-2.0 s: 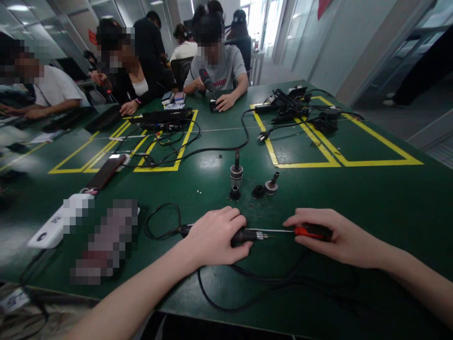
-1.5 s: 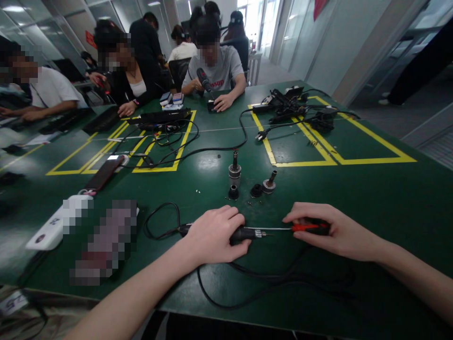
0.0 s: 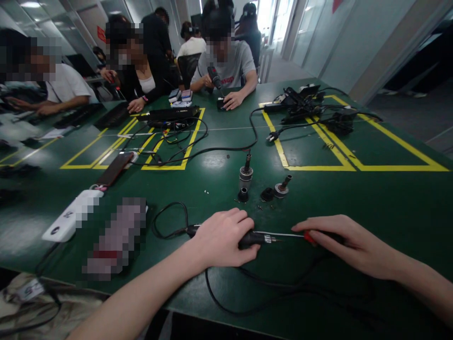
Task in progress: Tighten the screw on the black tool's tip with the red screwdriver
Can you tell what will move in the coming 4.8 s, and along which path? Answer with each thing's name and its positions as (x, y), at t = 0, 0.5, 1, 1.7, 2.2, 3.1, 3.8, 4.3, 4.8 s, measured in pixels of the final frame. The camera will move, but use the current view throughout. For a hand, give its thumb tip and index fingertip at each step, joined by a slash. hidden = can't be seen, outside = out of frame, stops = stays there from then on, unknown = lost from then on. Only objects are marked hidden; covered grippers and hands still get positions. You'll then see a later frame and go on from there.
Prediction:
right hand: (307, 233)/(289, 231) (305, 237)/(288, 231) (303, 243)/(289, 234) (301, 239)/(287, 232) (303, 242)/(289, 230) (303, 239)/(287, 233) (297, 236)/(288, 231) (298, 238)/(290, 239) (293, 237)/(286, 240)

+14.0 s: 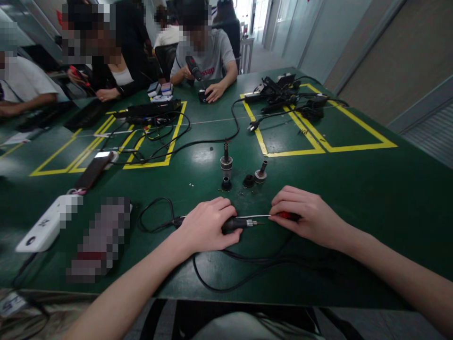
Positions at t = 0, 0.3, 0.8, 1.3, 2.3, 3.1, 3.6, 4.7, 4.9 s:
left hand: (236, 229)/(230, 224) (237, 229)/(230, 224) (237, 228)/(230, 224) (237, 228)/(230, 225) (237, 228)/(231, 225) (237, 229)/(230, 225) (241, 232)/(234, 221) (243, 229)/(241, 219) (243, 234)/(230, 217)
right hand: (269, 213)/(270, 220) (271, 212)/(270, 222) (270, 214)/(266, 217) (270, 214)/(269, 219) (272, 213)/(272, 223) (272, 212)/(272, 222) (274, 211)/(275, 222) (280, 219)/(283, 219) (277, 219)/(284, 218)

